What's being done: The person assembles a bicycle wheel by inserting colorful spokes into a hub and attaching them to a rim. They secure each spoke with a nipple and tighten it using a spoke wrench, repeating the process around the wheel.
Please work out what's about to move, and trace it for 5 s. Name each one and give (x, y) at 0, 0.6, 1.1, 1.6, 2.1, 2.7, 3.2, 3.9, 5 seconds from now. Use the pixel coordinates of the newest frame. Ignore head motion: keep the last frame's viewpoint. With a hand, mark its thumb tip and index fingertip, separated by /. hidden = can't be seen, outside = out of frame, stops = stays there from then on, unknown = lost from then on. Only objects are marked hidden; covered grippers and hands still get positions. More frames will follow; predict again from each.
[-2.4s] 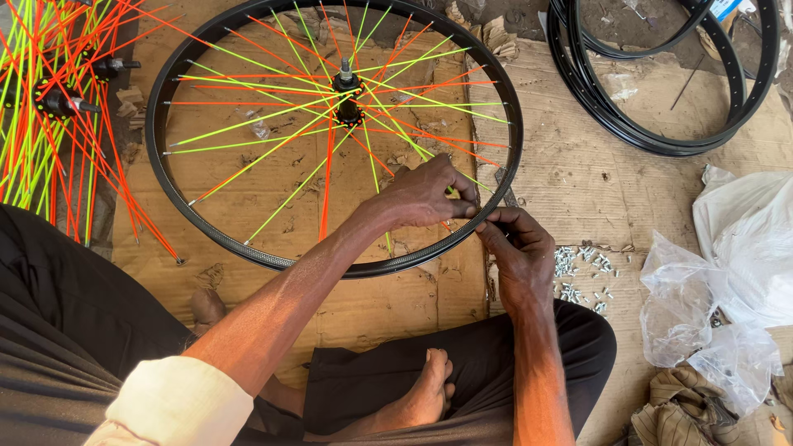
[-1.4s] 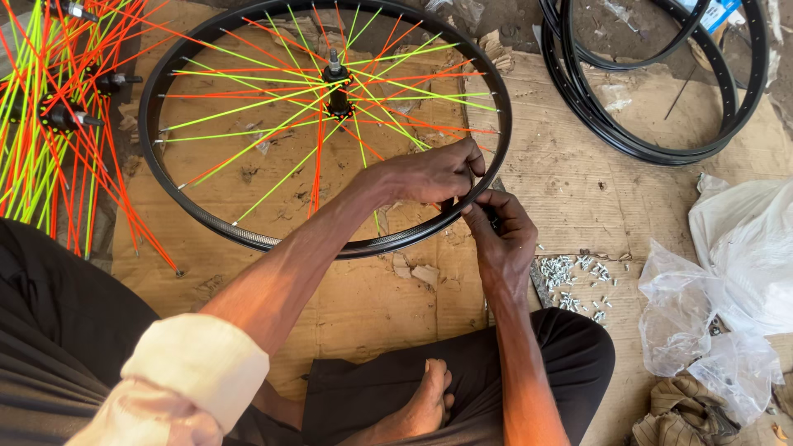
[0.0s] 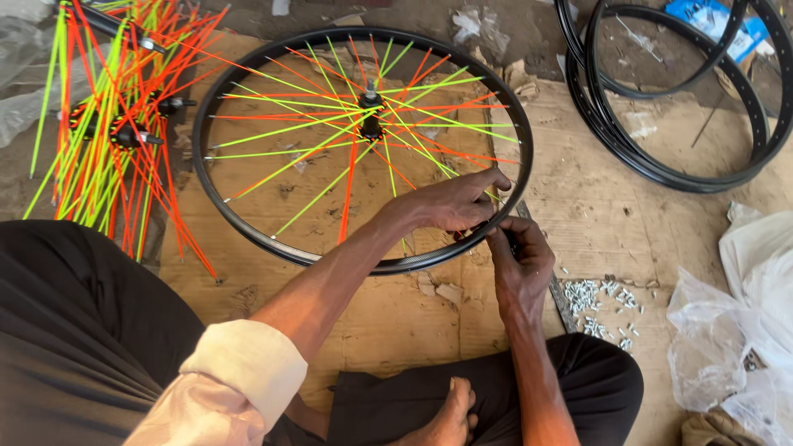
black bicycle wheel with orange and neon green spokes: (364, 145) (362, 140) (361, 147) (365, 142) (364, 143) (361, 141) (364, 141) (377, 136) (429, 166)
left hand: (486, 210)/(500, 187) (358, 104)/(350, 75) (365, 122)/(343, 126) (386, 135)/(372, 149) (387, 136)/(380, 154) (368, 136)/(374, 143) (379, 133)/(351, 120) (345, 142)/(342, 135) (407, 147)/(400, 109)
right hand: (491, 228)/(493, 225) (504, 221)/(497, 230) (495, 223)/(504, 225) (503, 219)/(503, 217) (494, 229)/(508, 203) (493, 227)/(505, 204) (493, 226)/(508, 202) (506, 217)/(541, 175) (558, 253)/(583, 212)

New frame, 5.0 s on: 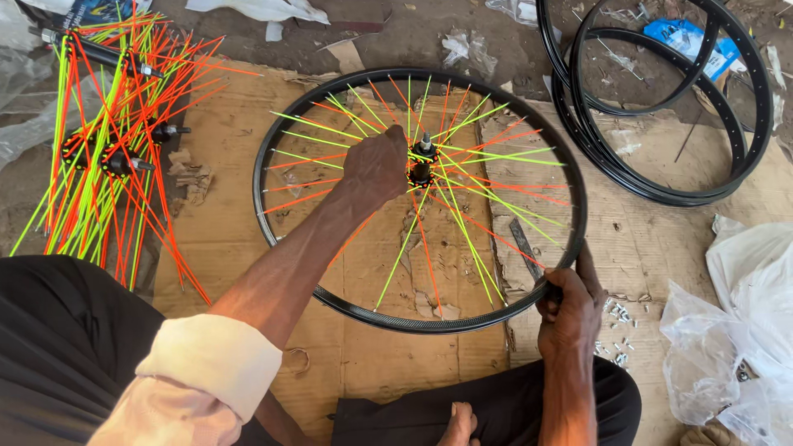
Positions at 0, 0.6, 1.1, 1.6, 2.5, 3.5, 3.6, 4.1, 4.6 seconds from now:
black bicycle wheel with orange and neon green spokes: (420, 192) (374, 187) (373, 189) (366, 191) stops
left hand: (398, 173)/(390, 137) (334, 136)/(334, 133) (320, 145)/(344, 133) (335, 143)/(329, 144) (326, 158)/(333, 144) (415, 195)/(416, 208) (430, 205)/(417, 214) (490, 267)/(494, 260) (487, 260)/(494, 258)
right hand: (552, 275)/(574, 233) (514, 258)/(532, 212) (508, 259)/(526, 214) (506, 257)/(520, 212) (508, 247)/(518, 211) (505, 245)/(513, 213) (505, 244)/(515, 214) (510, 245)/(517, 216) (547, 279)/(537, 263)

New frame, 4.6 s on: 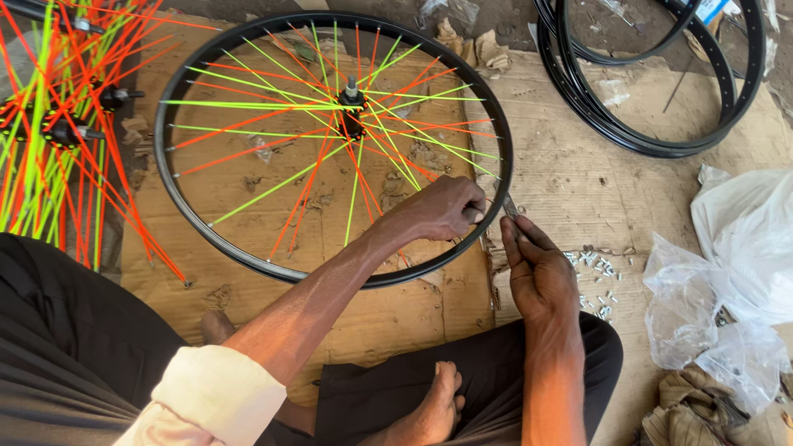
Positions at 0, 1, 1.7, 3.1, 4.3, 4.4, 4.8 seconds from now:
left hand: (466, 217)/(474, 215) (467, 203)/(473, 195) (471, 206)/(475, 193) (479, 186)/(484, 162) (473, 189)/(477, 181) stops
right hand: (525, 234)/(516, 219) (488, 224)/(494, 218) (481, 226)/(485, 218) (501, 236)/(498, 216) (483, 217)/(489, 211) stops

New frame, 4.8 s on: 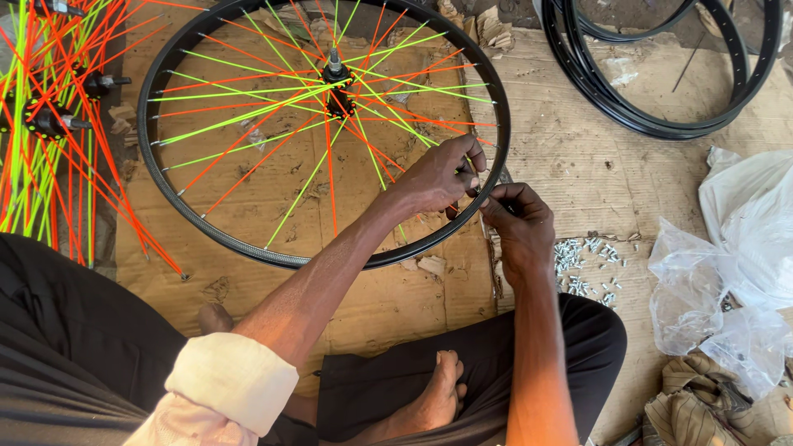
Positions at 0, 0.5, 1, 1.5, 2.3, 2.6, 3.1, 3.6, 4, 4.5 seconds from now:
left hand: (471, 176)/(476, 165) (491, 175)/(482, 159) (479, 181)/(484, 153) (475, 176)/(477, 152) (304, 58)/(301, 53) (302, 73)/(296, 61) (358, 127)/(342, 94) (409, 154)/(373, 144) (437, 181)/(434, 168) (458, 199)/(454, 201)
right hand: (481, 201)/(489, 195) (483, 195)/(487, 186) (477, 197)/(482, 192) (476, 196)/(479, 192) (482, 201)/(481, 210) (477, 197)/(470, 204) (468, 197)/(462, 207) (494, 181)/(488, 187) (494, 180)/(491, 184) (484, 209)/(486, 200)

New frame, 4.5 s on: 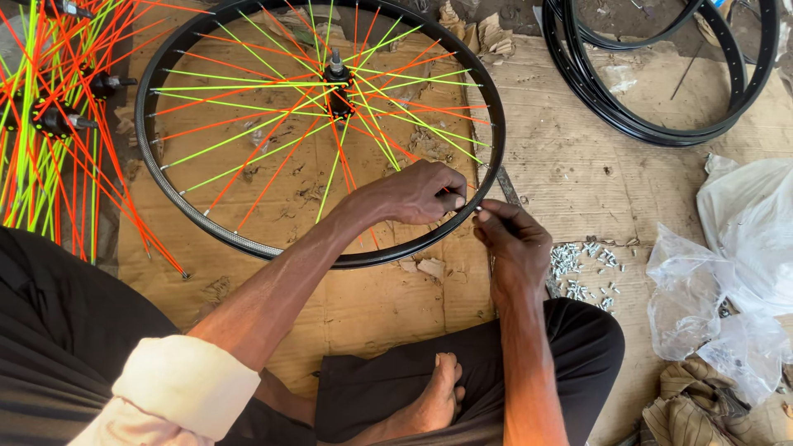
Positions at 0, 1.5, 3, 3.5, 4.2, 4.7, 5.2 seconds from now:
handful of small silver spoke nipples: (478, 209) hidden (579, 220) (528, 230) (508, 221) stops
left hand: (457, 204)/(453, 206) (459, 200)/(467, 184) (442, 181)/(458, 158) (466, 191)/(469, 190) (455, 187)/(469, 180) (457, 191)/(468, 181) (458, 194)/(466, 183)
right hand: (483, 214)/(484, 206) (466, 221)/(468, 213) (597, 202)/(590, 194) (525, 208)/(532, 201) (477, 211)/(483, 207) stops

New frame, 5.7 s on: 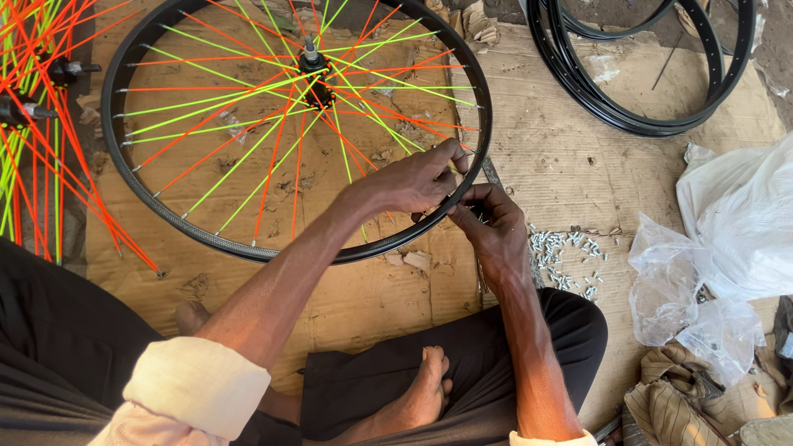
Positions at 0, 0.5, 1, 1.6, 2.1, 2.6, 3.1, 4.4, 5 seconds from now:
handful of small silver spoke nipples: (482, 216) (479, 217) hidden hidden hidden hidden (475, 189) hidden hidden
left hand: (452, 185)/(459, 168) (456, 188)/(457, 162) (452, 188)/(460, 165) (284, 93)/(280, 74) (343, 104)/(337, 102) (395, 156)/(348, 139) (441, 200)/(443, 197) (439, 196)/(437, 198) (453, 203)/(452, 191)
right hand: (449, 208)/(457, 203) (450, 207)/(455, 204) (451, 208)/(456, 204) (470, 208)/(467, 202) (439, 217)/(436, 227) (472, 185)/(467, 191) (481, 191)/(475, 182) (449, 214)/(458, 210) (451, 213)/(454, 206)

